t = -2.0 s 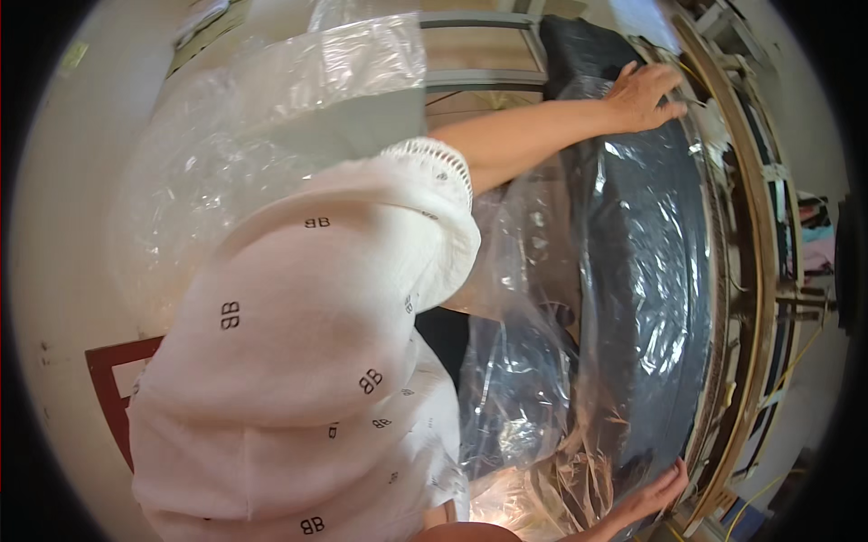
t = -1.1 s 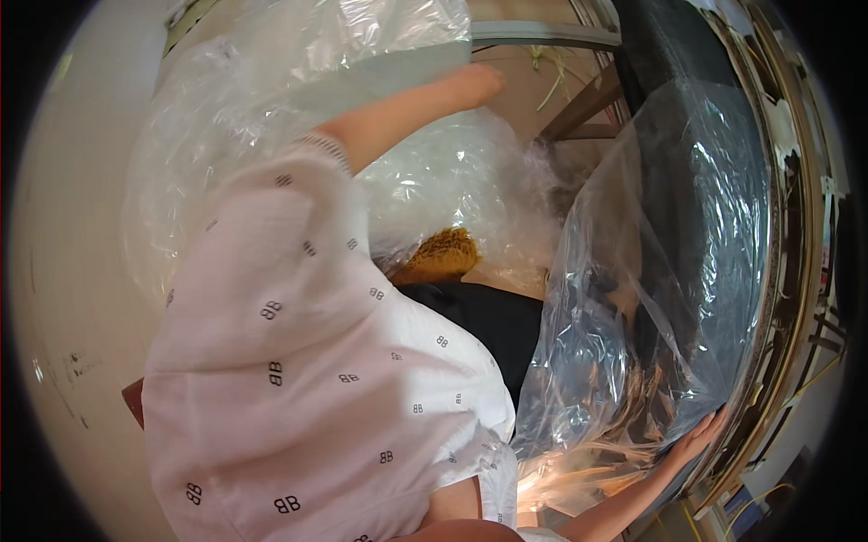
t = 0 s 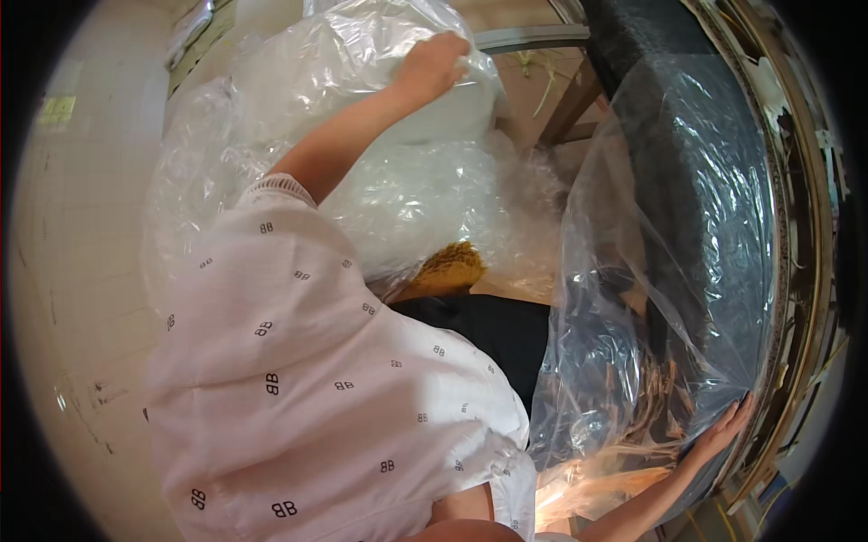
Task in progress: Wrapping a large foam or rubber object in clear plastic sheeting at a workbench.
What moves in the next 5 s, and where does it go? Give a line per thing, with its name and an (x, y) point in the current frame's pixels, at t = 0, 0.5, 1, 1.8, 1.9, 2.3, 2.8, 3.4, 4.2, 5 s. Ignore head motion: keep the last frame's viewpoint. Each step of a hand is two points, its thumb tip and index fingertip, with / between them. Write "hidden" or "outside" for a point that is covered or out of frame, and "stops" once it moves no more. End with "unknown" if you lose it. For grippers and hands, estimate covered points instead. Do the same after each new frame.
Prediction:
clear plastic sheet: (644, 285) (650, 283) (656, 287) (691, 286) stops
clear plastic sheet: (373, 68) (372, 73) (361, 61) (495, 176) (513, 217) outside (577, 509) (648, 496) (678, 394) (703, 357)
left hand: (467, 73)/(471, 59) (458, 46)/(440, 48) (418, 66)/(427, 70) (566, 217)/(585, 206) (582, 269)/(597, 259) outside (727, 407)/(729, 391) (713, 365)/(718, 369) (702, 221)/(730, 203) (734, 122)/(726, 109)
right hand: (739, 404)/(753, 392) (736, 408)/(751, 396) (770, 401)/(785, 372) (626, 509)/(610, 476) (664, 493)/(650, 449) outside outside (680, 511)/(689, 501) (656, 512)/(648, 520) (646, 530)/(648, 527)

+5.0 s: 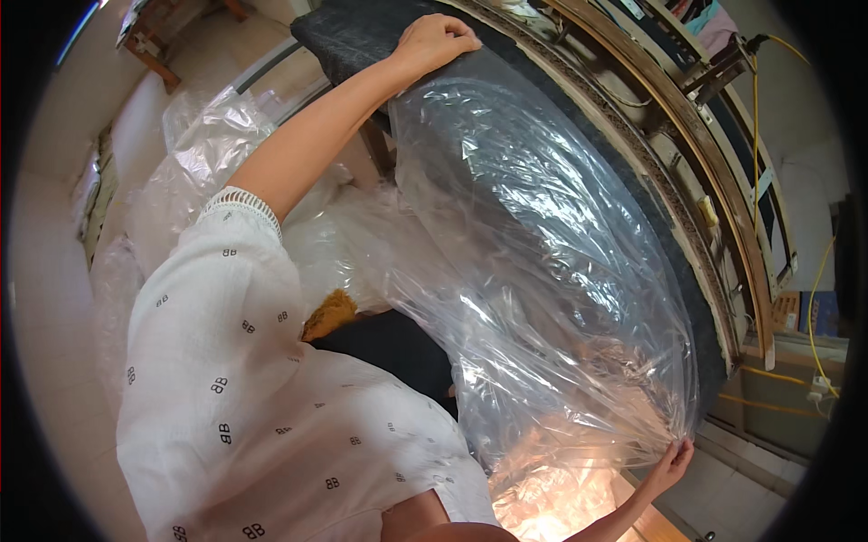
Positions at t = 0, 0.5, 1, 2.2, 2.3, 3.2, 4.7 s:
clear plastic sheet: (549, 230) (549, 230) (549, 230) (546, 391) (540, 388) (536, 265) (550, 291)
clear plastic sheet: (529, 264) (516, 273) (563, 357) (544, 365) (539, 363) (538, 259) (565, 293)
left hand: (477, 47)/(471, 43) (466, 47)/(459, 37) (449, 28)/(441, 23) (220, 51)/(226, 49) (218, 87)/(222, 92) outside outside
right hand: (678, 444)/(679, 440) (633, 488)/(633, 489) (668, 483)/(666, 480) (679, 399)/(681, 401) (681, 398)/(686, 394) (733, 328)/(733, 325) (717, 387)/(709, 398)

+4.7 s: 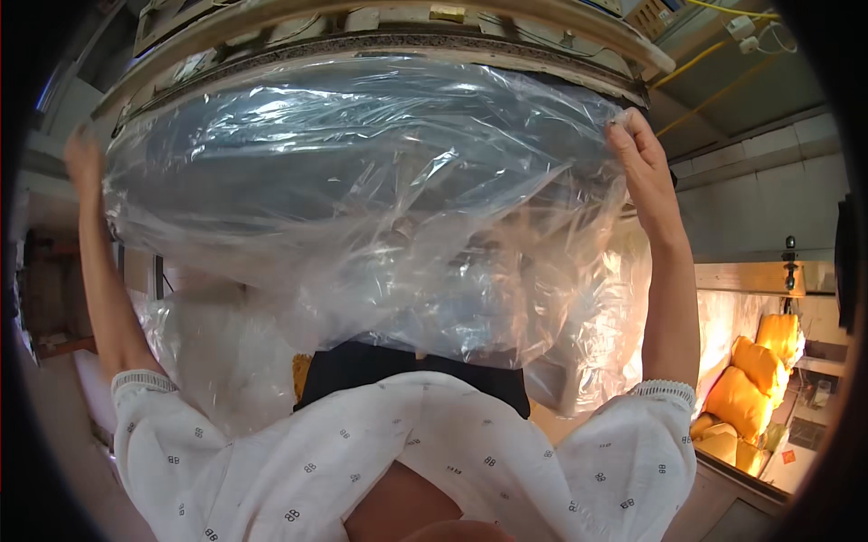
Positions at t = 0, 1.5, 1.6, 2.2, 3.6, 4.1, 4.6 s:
clear plastic sheet: (387, 210) (480, 285) (479, 269) (412, 241) (417, 147) (423, 225) (429, 237)
clear plastic sheet: (380, 203) (508, 302) (509, 284) (405, 246) (305, 290) (426, 249) (433, 239)
left hand: (92, 128)/(80, 123) (134, 163)/(130, 164) (132, 166)/(128, 168) (109, 195)/(110, 199) (143, 138)/(140, 140) (129, 160)/(122, 163) (113, 184)/(107, 188)
right hand: (613, 127)/(619, 144) (755, 300)/(755, 303) (778, 272)/(776, 268) (635, 139)/(638, 117) (552, 375)/(558, 370) (718, 212)/(730, 199) (641, 157)/(660, 148)

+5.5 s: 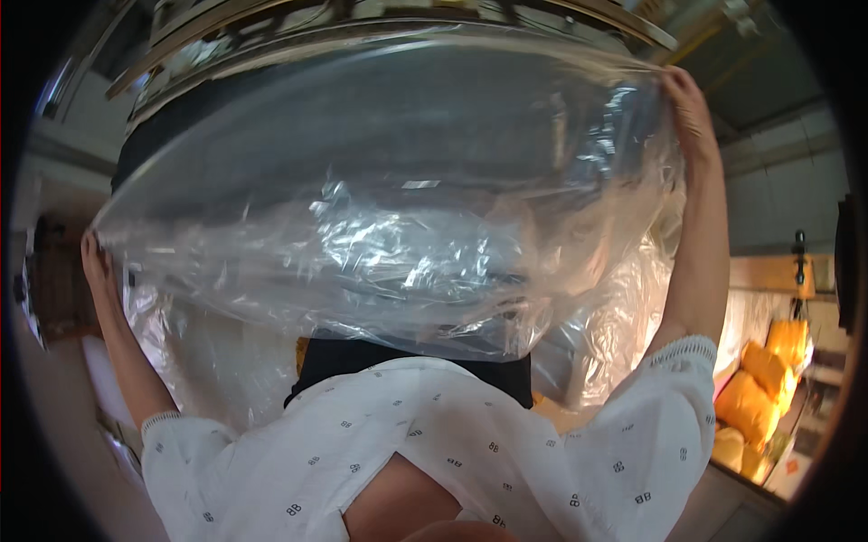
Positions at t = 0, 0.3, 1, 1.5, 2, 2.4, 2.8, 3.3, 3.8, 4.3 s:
clear plastic sheet: (400, 203) (385, 207) (402, 190) (399, 183) (413, 190) (447, 232) (444, 264) (442, 267) (450, 185) (431, 171)
clear plastic sheet: (400, 196) (375, 196) (389, 168) (390, 162) (414, 182) (455, 234) (476, 271) (459, 274) (460, 184) (398, 180)
left hand: (91, 232)/(91, 225) (120, 152)/(119, 154) (137, 108)/(134, 114) (135, 108)/(137, 113) (154, 46)/(156, 34) (577, 155)/(569, 145) (165, 166)/(169, 161) (105, 183)/(104, 180) (129, 190)/(132, 191) (168, 130)/(169, 136)
right hand: (665, 75)/(660, 72) (644, 76)/(644, 76) (640, 68)/(656, 81) (648, 66)/(648, 83) (647, 125)/(653, 146) (664, 222)/(674, 224) (632, 310)/(633, 307) (691, 339)/(693, 332) (663, 155)/(662, 142) (675, 131)/(672, 133)

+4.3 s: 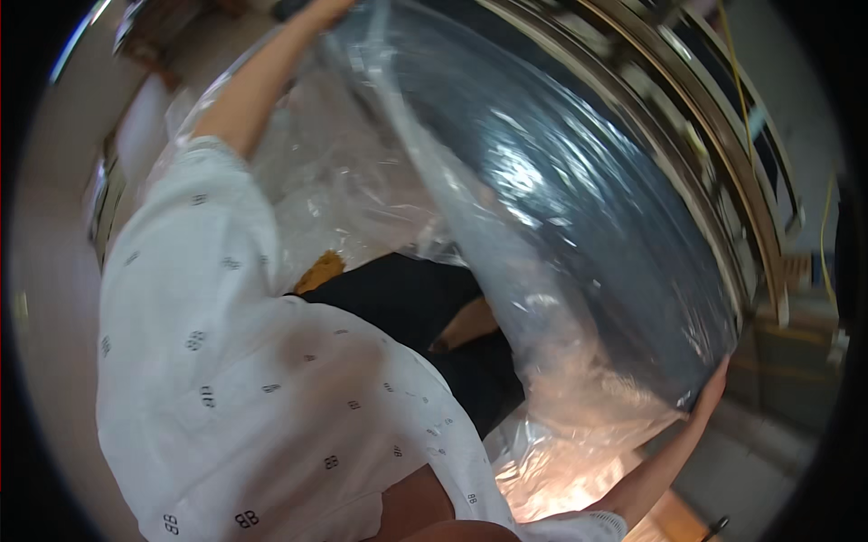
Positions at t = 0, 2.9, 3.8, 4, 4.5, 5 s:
clear plastic sheet: (542, 224) (565, 256) (547, 262) (548, 270) (538, 269) (521, 261)
clear plastic sheet: (529, 217) (540, 267) (537, 270) (539, 278) (530, 267) (517, 256)
left hand: outside/(370, 1) outside outside (305, 0)/outside outside (246, 1)/outside
right hand: (725, 353)/(722, 351) (680, 430)/(677, 432) (751, 333)/(720, 326) (740, 374)/(738, 350) (706, 320)/(707, 322) (702, 300)/(703, 302)

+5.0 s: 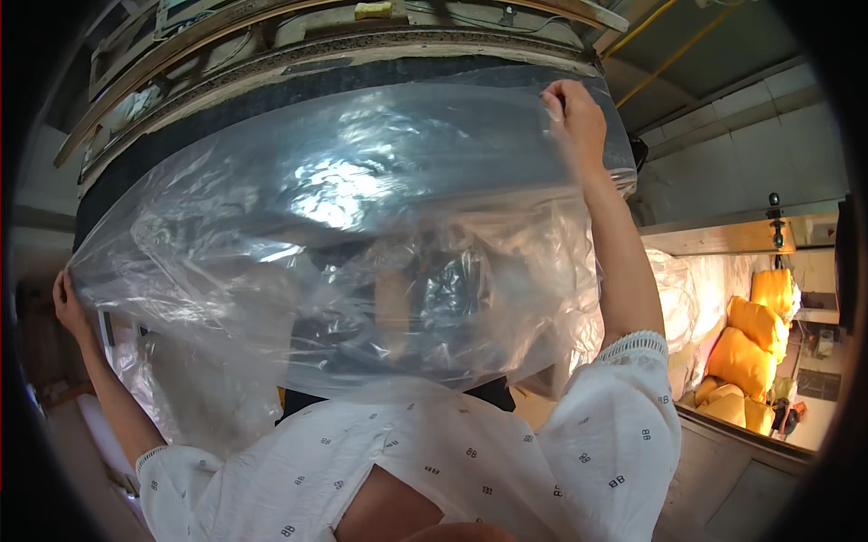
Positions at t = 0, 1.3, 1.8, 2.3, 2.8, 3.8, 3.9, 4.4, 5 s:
clear plastic sheet: (373, 237) (334, 231) (337, 207) (342, 205) (340, 199) (338, 243) (343, 237) (360, 237) (352, 200)
clear plastic sheet: (366, 237) (327, 234) (335, 201) (341, 199) (339, 192) (330, 244) (336, 237) (353, 238) (350, 185)
left hand: (65, 277)/(62, 272) (85, 220)/(85, 220) (94, 161)/(93, 165) (88, 168)/(92, 174) (90, 171)/(89, 169) (78, 339)/(79, 335) (83, 338)/(84, 334) (187, 240)/(174, 221) (143, 202)/(145, 198)
right hand: (550, 95)/(554, 96) (571, 54)/(572, 55) (560, 43)/(564, 50) (572, 44)/(591, 54) (578, 38)/(586, 50) (485, 87)/(491, 90) (488, 87)/(495, 90) (498, 87)/(512, 72) (532, 17)/(532, 19)

